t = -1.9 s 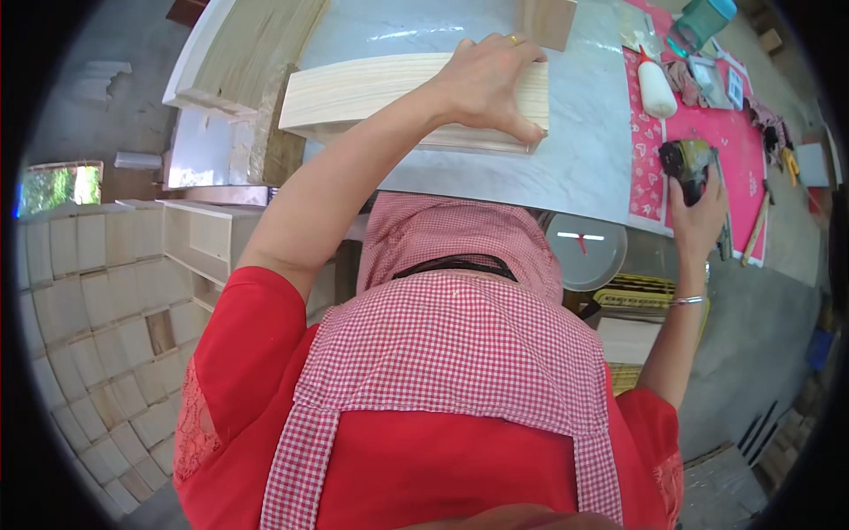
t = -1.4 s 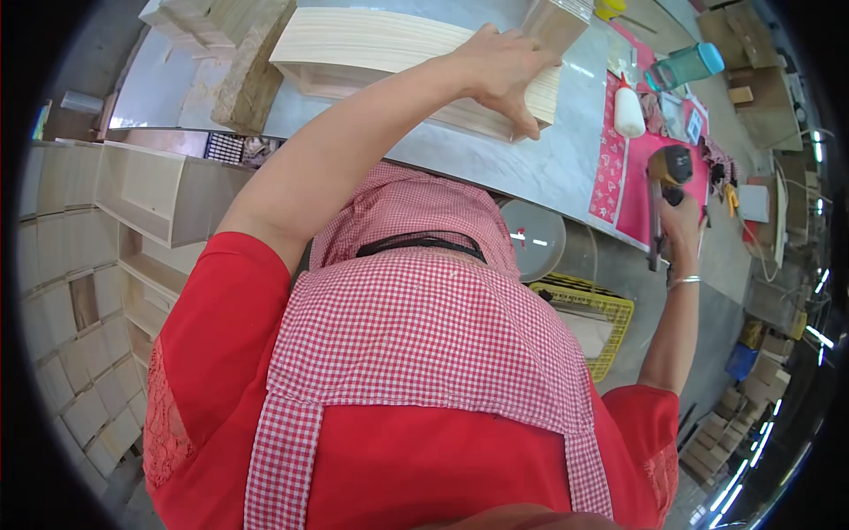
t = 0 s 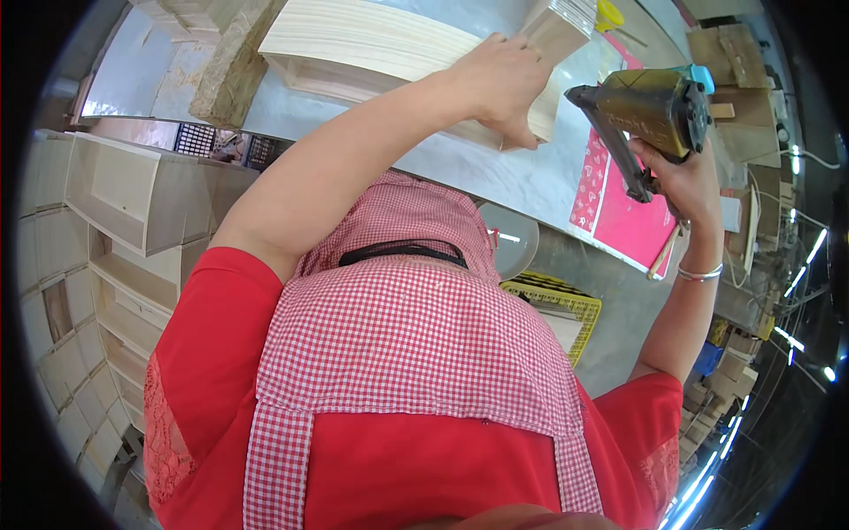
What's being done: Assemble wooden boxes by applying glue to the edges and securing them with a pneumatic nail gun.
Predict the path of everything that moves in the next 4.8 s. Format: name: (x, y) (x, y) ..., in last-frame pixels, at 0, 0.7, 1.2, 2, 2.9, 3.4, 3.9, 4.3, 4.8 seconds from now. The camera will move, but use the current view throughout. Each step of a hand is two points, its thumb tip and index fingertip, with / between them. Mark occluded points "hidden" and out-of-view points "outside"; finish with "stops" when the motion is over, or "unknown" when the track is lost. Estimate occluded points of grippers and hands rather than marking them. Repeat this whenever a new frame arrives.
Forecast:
rectangular wooden box frame: (398, 61) (400, 58) (421, 74) (495, 118) (491, 111) stops
pneumatic nail gun: (643, 122) (637, 99) (677, 187) (657, 117) (580, 52) (585, 47) (566, 7) stops
left hand: (525, 136)/(531, 75) (522, 139)/(531, 75) (394, 111)/(375, 83) (440, 48)/(448, 66) (455, 47)/(462, 49) (443, 111)/(456, 32) unknown
right hand: (631, 146)/(642, 124) (628, 126)/(636, 105) (664, 205)/(681, 181) (652, 152)/(664, 118) (586, 100)/(582, 46) (589, 96)/(585, 42) (563, 49)/(568, 9) (563, 49)/(566, 17) (568, 55)/(570, 20)

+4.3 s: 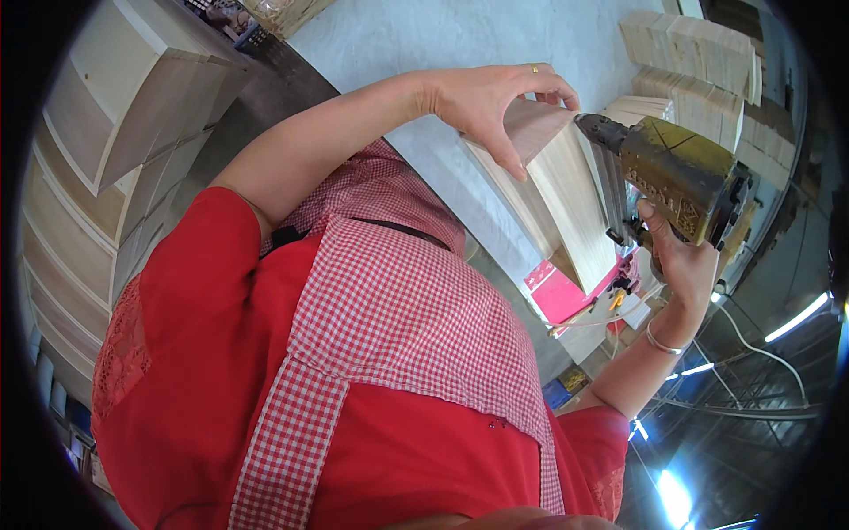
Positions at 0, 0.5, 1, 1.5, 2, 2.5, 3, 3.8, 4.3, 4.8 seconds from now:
rectangular wooden box frame: (550, 196) (551, 195) (550, 193) (551, 195) (547, 198) (537, 188) (527, 179) (508, 138) (532, 196) (514, 152)
pneumatic nail gun: (666, 178) (665, 177) (665, 175) (648, 198) (636, 210) (635, 207) (668, 288) (571, 275) (569, 286) (569, 286)
left hand: (511, 168)/(570, 110) (568, 111)/(553, 116) (562, 111)/(558, 115) (509, 128)/(540, 95) (511, 126)/(545, 95) unknown
right hand: (639, 208)/(660, 182) (636, 211)/(659, 183) (638, 204)/(659, 182) (620, 231)/(645, 203) (603, 247)/(633, 218) (609, 243)/(634, 210) (640, 296)/(652, 293) (561, 276)/(582, 278) (594, 284)/(593, 252) (590, 211)/(605, 223)

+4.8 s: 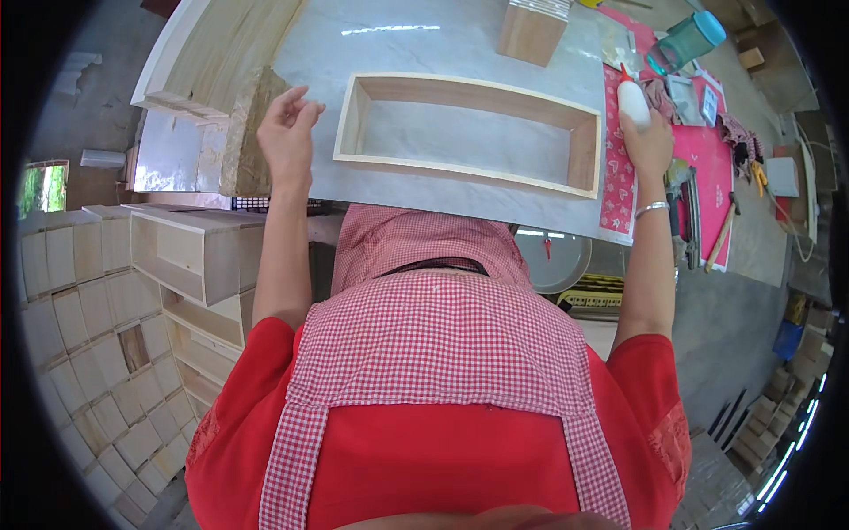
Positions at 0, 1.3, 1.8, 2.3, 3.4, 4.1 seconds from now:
white glue bottle with red nozzle: (633, 102) (423, 139) (426, 79) (494, 82) (661, 164) (657, 239)
left hand: (311, 96)/(307, 87) (315, 148)/(307, 134) (314, 149)/(307, 136) (314, 150)/(306, 136) (303, 148)/(296, 136) (301, 145)/(295, 133)
right hand: (625, 114)/(654, 111) (427, 148)/(451, 102) (421, 85)/(454, 50) (492, 85)/(527, 58) (664, 162)/(689, 159) (661, 239)/(690, 229)

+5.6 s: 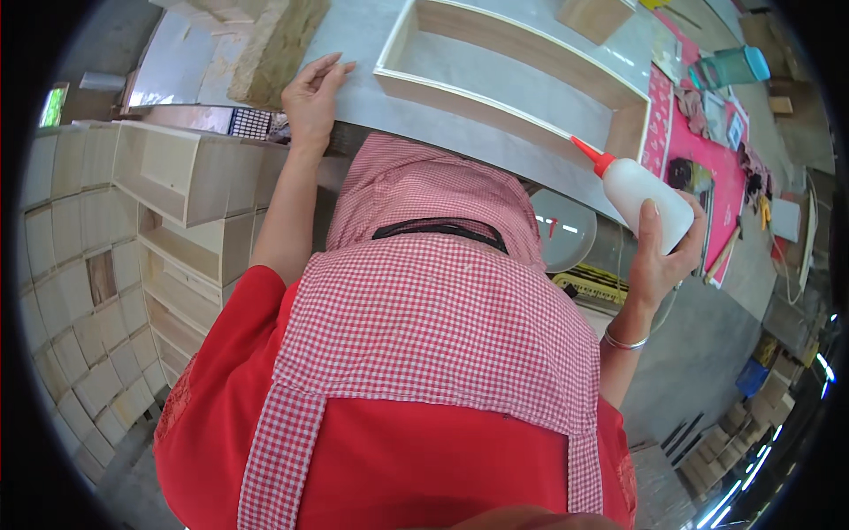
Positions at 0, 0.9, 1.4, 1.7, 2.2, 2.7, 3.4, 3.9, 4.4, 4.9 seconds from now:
rectangular wooden box frame: (515, 82) (515, 82) (515, 82) (515, 82) (515, 82) (515, 82) (489, 116) (500, 124) stops
white glue bottle with red nozzle: (643, 200) (686, 148) (669, 106) stops
thin plywood panel: (591, 329) (591, 329) (591, 329) (579, 324) (583, 330) (724, 156) (499, 73) (514, 73) (521, 79) (536, 80)
left hand: (339, 68)/(340, 55) (326, 74)/(327, 63) (293, 75)/(301, 61) (301, 59)/(311, 45) (307, 62)/(304, 47) (392, 98)/(385, 58) (383, 81)/(376, 66) (371, 79)/(362, 71) stops
right hand: (646, 200)/(677, 193) (680, 150)/(702, 166) (694, 182)/(706, 188) (603, 330)/(599, 351) (571, 309)/(563, 341) (672, 261)/(725, 221) (624, 157)/(609, 62) (602, 150)/(594, 68) (650, 173)/(653, 164) (632, 185)/(636, 181)

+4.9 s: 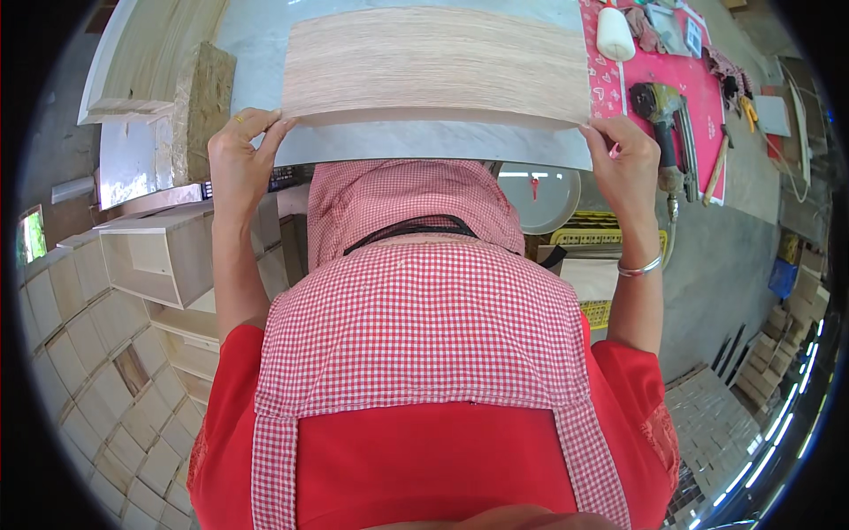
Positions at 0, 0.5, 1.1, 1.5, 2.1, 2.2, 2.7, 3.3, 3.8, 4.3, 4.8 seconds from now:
rectangular wooden box frame: (435, 117) (435, 117) (435, 117) (435, 117) (435, 117) (322, 116) (451, 112) (456, 116) (439, 112) (478, 114) (481, 116)
pneumatic nail gun: (666, 127) (666, 127) hidden hidden (665, 103) (685, 115) (650, 154) (647, 149) (644, 141) (645, 143) (639, 138)
thin plywood panel: (435, 62) (405, 50) (405, 50) (405, 50) (405, 50) (385, 68) (393, 70) (387, 73) (381, 77) (447, 70) (439, 70)
left hand: (287, 122)/(278, 115) (254, 92)/(217, 56) (501, 420)/(561, 258) (571, 294)/(603, 168) (518, 117)/(520, 24) (515, 103)/(520, 18) (494, 91)/(492, 16) (502, 106)/(506, 31) (489, 111)/(485, 8) (402, 114)/(391, 14) (416, 110)/(406, 10)
right hand: (589, 129)/(592, 124) (595, 135)/(601, 132) (662, 137)/(674, 141) (658, 132)/(676, 133) (661, 131)/(678, 119) (675, 132)/(692, 125) (638, 176)/(652, 171) (633, 179)/(651, 168) (633, 169)/(645, 170) (626, 171)/(639, 164) (617, 167)/(633, 162)

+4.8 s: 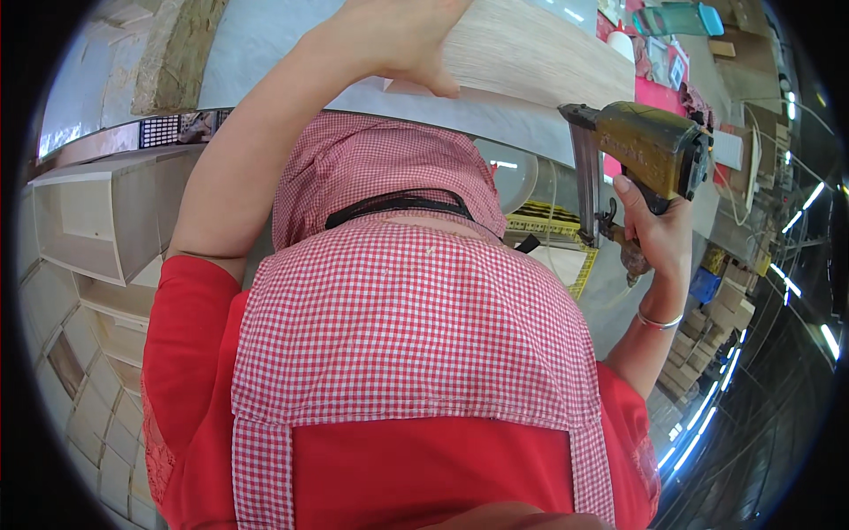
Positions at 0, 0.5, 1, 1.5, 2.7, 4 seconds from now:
rectangular wooden box frame: (497, 101) (502, 101) (481, 1) outside (437, 41) (444, 58)
pneumatic nail gun: (639, 156) (641, 152) (646, 127) (639, 122) (643, 171) (634, 124)
thin plywood panel: (520, 53) (533, 45) (554, 25) (557, 17) (481, 18) (490, 34)
left hand: (451, 79)/outside (431, 81)/outside (472, 71)/outside (468, 62)/outside outside outside
right hand: (618, 175)/(625, 173) (618, 178)/(626, 162) (620, 178)/(624, 153) (612, 168)/(621, 139) (630, 196)/(646, 177) (624, 148)/(631, 135)

